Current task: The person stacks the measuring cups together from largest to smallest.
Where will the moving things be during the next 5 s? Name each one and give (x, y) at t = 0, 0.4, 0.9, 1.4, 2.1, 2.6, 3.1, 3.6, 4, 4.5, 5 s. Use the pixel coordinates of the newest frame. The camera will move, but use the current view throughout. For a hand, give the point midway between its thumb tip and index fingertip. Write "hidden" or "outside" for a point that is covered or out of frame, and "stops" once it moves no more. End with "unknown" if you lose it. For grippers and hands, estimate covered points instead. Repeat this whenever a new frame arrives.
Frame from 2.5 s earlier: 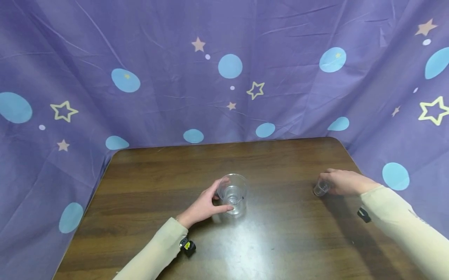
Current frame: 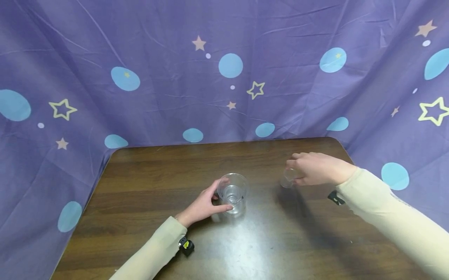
small clear measuring cup: (289, 178) (277, 176) (262, 176) (247, 175) (236, 183) (233, 190) (234, 193) stops
right hand: (286, 178) (275, 175) (259, 175) (244, 176) (232, 182) (228, 188) (227, 191) (226, 192) (227, 192) (226, 191) (233, 187)

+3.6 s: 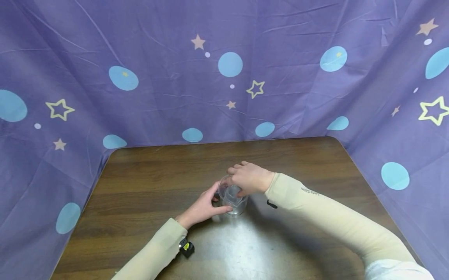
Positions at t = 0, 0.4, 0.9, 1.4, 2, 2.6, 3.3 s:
right hand: (226, 192) (227, 192) (226, 191) (233, 187) (244, 181) (255, 179) (261, 178)

